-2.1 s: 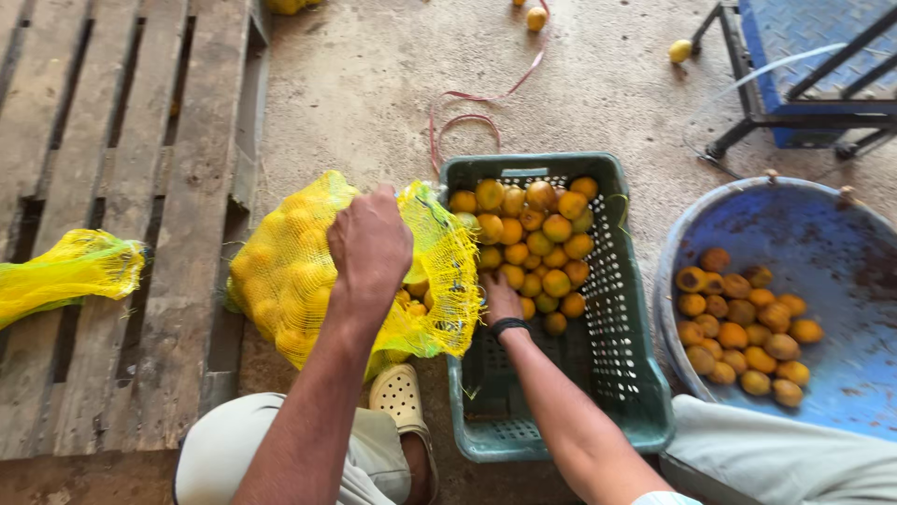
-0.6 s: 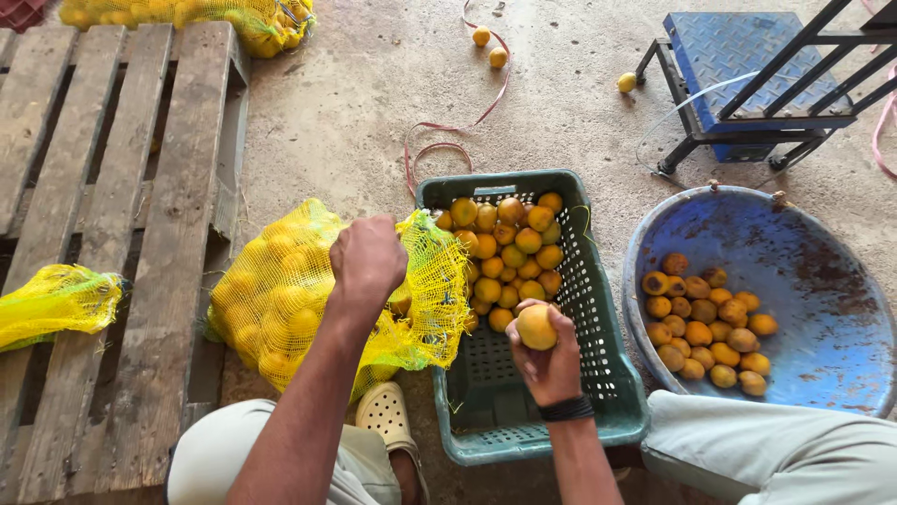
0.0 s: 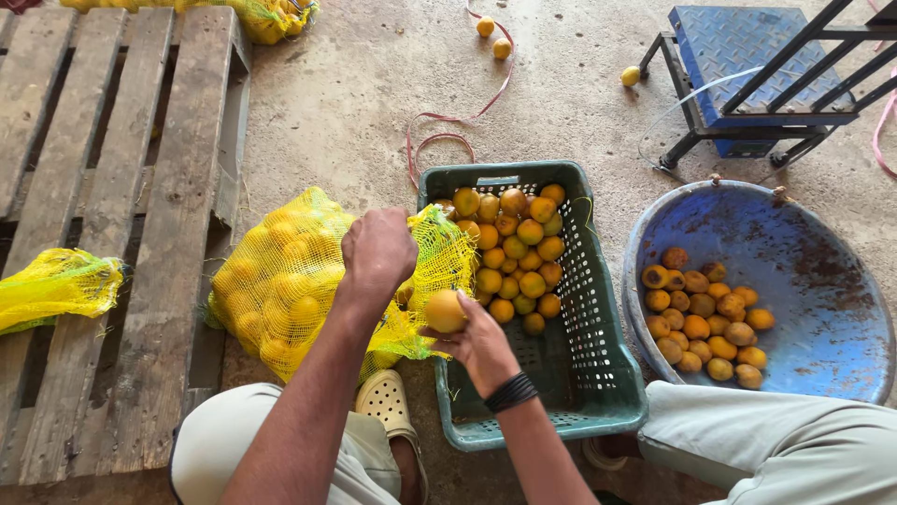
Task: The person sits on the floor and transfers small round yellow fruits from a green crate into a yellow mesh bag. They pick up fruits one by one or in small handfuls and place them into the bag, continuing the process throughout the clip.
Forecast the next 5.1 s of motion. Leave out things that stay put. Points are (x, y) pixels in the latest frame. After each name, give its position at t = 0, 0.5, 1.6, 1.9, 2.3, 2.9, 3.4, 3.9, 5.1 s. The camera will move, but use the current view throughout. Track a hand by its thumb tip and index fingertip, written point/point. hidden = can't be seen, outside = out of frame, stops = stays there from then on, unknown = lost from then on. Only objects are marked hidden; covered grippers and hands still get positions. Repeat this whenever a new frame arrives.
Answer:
yellow mesh bag of fruit: (328, 288) (325, 288) (326, 281) (326, 275) (327, 265) (328, 282) (325, 297) (319, 303) (319, 295)
round yellow-green fruit: hidden hidden hidden hidden hidden (493, 268) (549, 306) (453, 298) (437, 309)
round yellow fruit: hidden hidden hidden hidden hidden (509, 309) (543, 352) (465, 345) hidden
left hand: (399, 235)/(400, 232) (369, 212)/(367, 190) (365, 217)/(368, 194) (373, 211)/(377, 200) (375, 209)/(376, 200) (379, 218)/(381, 213) (382, 226)/(386, 219) (389, 229)/(394, 227) (393, 226)/(394, 224)
right hand: (467, 296)/(445, 297) (467, 293)/(469, 286) (469, 291)/(469, 301) (456, 324)/(468, 308) (465, 301)/(479, 289) (506, 284)/(497, 265) (573, 295)/(529, 297) (470, 284)/(444, 293) (449, 293)/(430, 307)

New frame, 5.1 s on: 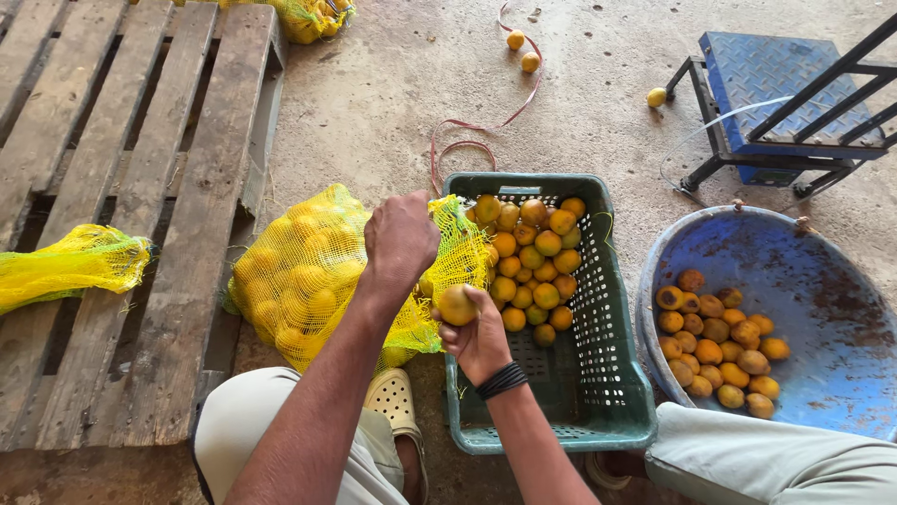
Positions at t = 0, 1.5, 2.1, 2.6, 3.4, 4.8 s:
round yellow fruit: hidden hidden (513, 267) (509, 291) (536, 313) hidden
round orange-yellow fruit: hidden hidden (491, 291) (538, 314) (524, 361) hidden
left hand: (423, 218)/(423, 217) (408, 218)/(407, 214) (399, 214)/(402, 210) (389, 221)/(394, 218) (399, 221)/(405, 224) (398, 225)/(408, 208)
right hand: (471, 290)/(450, 302) (440, 339)/(442, 324) (491, 310)/(498, 274) (552, 327)/(531, 284) (567, 308)/(520, 298) (487, 297)/(475, 293)

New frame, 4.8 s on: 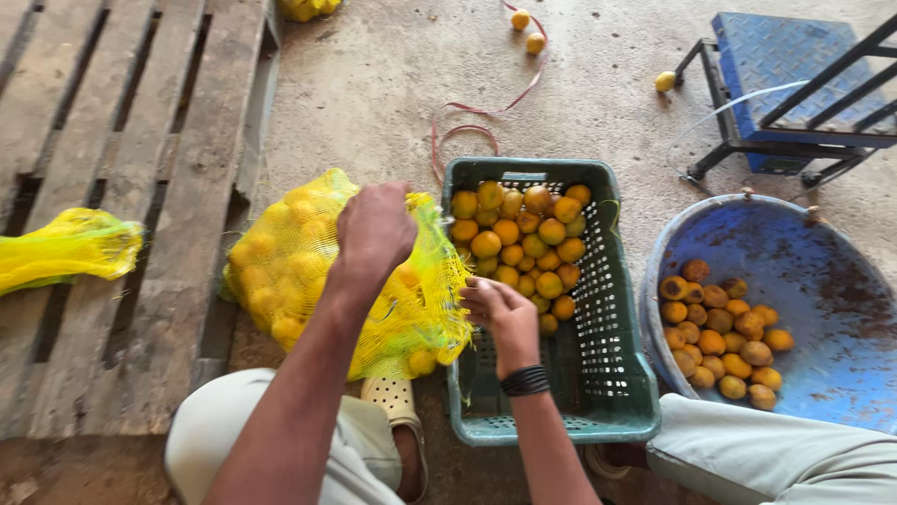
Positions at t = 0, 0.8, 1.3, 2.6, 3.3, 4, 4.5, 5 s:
yellow mesh bag of fruit: (339, 278) (339, 261) (339, 269) (340, 279) (331, 310) (326, 331) (326, 337) (343, 329)
round orange-yellow fruit: hidden hidden hidden (517, 308) (426, 300) hidden hidden hidden
round yellow fruit: hidden hidden hidden (528, 360) (431, 330) (428, 311) hidden hidden
left hand: (396, 214)/(406, 197) (381, 212)/(386, 205) (382, 220)/(387, 212) (396, 206)/(401, 195) (413, 258)/(426, 246) (391, 268)/(413, 253) (381, 274)/(407, 257) (397, 285)/(413, 276)
right hand: (486, 288)/(474, 284) (496, 285)/(510, 275) (507, 252)/(513, 247) (544, 285)/(498, 310) (438, 279)/(421, 287) (446, 296)/(424, 300) (467, 285)/(445, 289) (539, 315)/(551, 311)

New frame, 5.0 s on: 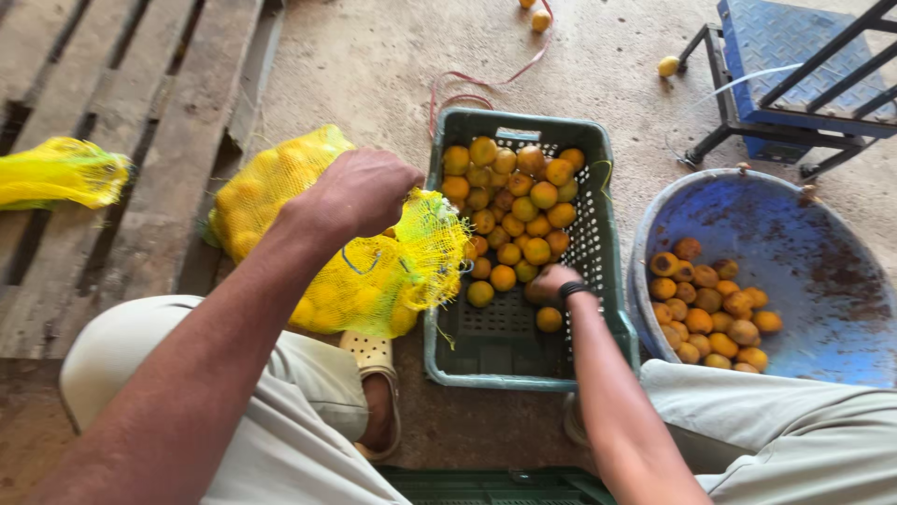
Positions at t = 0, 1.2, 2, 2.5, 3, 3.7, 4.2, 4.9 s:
yellow mesh bag of fruit: (336, 238) (332, 227) (330, 234) (327, 233) (334, 235) (330, 235) (345, 227) (338, 205)
round yellow fruit: (549, 320) (521, 341) (495, 242) (466, 229) (465, 225) (418, 246) hidden hidden
left hand: (390, 200)/(406, 196) (385, 204)/(400, 198) (384, 207)/(405, 199) (383, 207)/(403, 197) (383, 203)/(402, 192) (392, 200)/(413, 181) (380, 167)/(393, 168) (390, 157)/(398, 157)
right hand: (531, 279)/(544, 278) (511, 338)/(519, 340) (514, 234)/(488, 238) (499, 225)/(467, 226) (483, 222)/(474, 217) (437, 248)/(430, 237) (537, 224)/(522, 222) (486, 300)/(485, 289)

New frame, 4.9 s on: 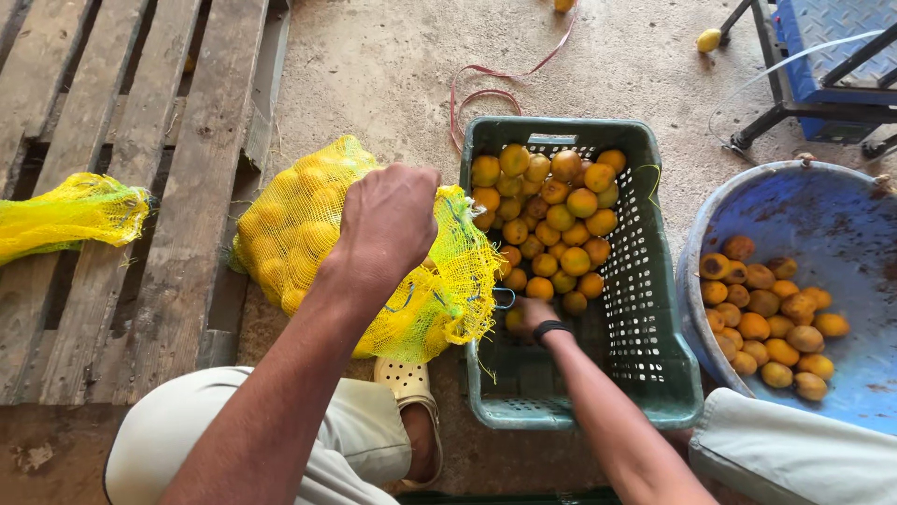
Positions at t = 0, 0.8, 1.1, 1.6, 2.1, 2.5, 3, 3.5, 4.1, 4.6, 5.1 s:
yellow mesh bag of fruit: (357, 255) (363, 266) (363, 267) (370, 252) (368, 260) (358, 277) (339, 279) (354, 281) (357, 247) (357, 241) (357, 257)
round yellow-green fruit: (516, 321) (532, 321) (521, 323) (531, 307) (544, 287) (584, 331) (478, 338) hidden hidden hidden hidden
round orange-yellow fruit: hidden hidden hidden hidden (530, 251) (568, 278) (454, 280) hidden hidden hidden hidden
left hand: (412, 200)/(421, 198) (410, 205)/(423, 205) (413, 218)/(430, 212) (423, 222)/(433, 222) (425, 232)/(435, 229) (419, 235)/(434, 227) (414, 230)/(425, 221) (397, 223)/(411, 207) (422, 204)/(427, 205) (421, 202)/(427, 198) (414, 190)/(422, 189)
right hand: (510, 318)/(509, 305) (534, 291)/(523, 301) (503, 296)/(506, 307) (501, 268)/(507, 261) (552, 239)/(524, 246) (578, 265)/(554, 269) (488, 252)/(437, 274) (554, 259)/(529, 259) (461, 293)/(459, 281) (475, 293)/(470, 282) (520, 306)/(518, 267)

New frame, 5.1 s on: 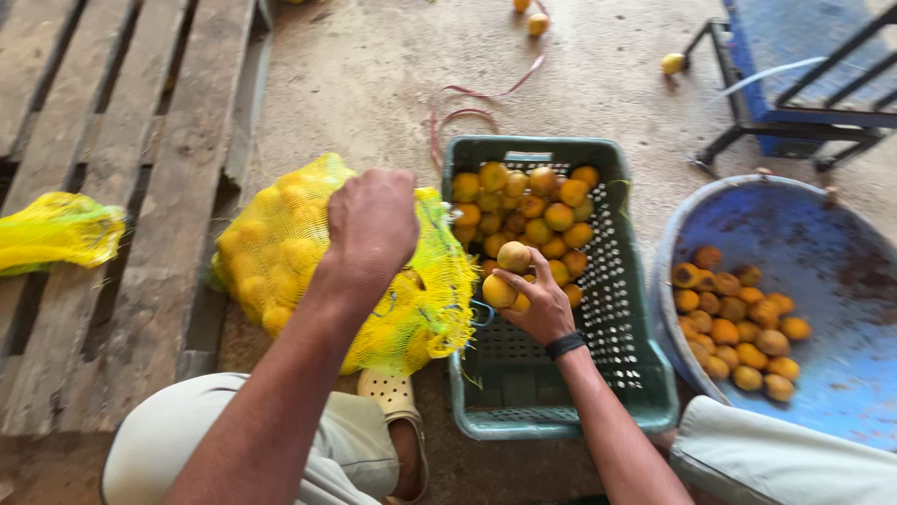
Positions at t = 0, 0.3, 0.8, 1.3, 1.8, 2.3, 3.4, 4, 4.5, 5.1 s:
yellow mesh bag of fruit: (339, 269) (338, 277) (338, 286) (339, 293) (331, 295) (330, 289) (336, 248) (337, 271) (343, 290) (340, 284)
round pale yellow fruit: (513, 257) (644, 260) (744, 386) stops
round yellow fruit: (499, 290) (609, 281) (646, 277) (553, 284) (441, 293) (398, 288) hidden hidden hidden hidden
round yellow fruit: hidden hidden hidden hidden hidden hidden hidden (529, 260) (578, 268) (771, 404)
left hand: (393, 201)/(402, 200) (389, 210)/(395, 207) (395, 212)/(398, 204) (379, 218)/(390, 214) (377, 235)/(399, 208) (353, 230)/(373, 202) (354, 191)/(371, 176) (359, 196)/(378, 178) (364, 202)/(383, 185) (354, 203)/(375, 187)
right hand: (502, 312)/(499, 274) (590, 295)/(636, 261) (661, 276)/(651, 249) (580, 271)/(536, 242) (468, 287)/(443, 262) (569, 257)/(560, 250) (490, 304)/(496, 283) (532, 259)/(527, 260) (590, 257)/(555, 250) (650, 266)/(621, 245)

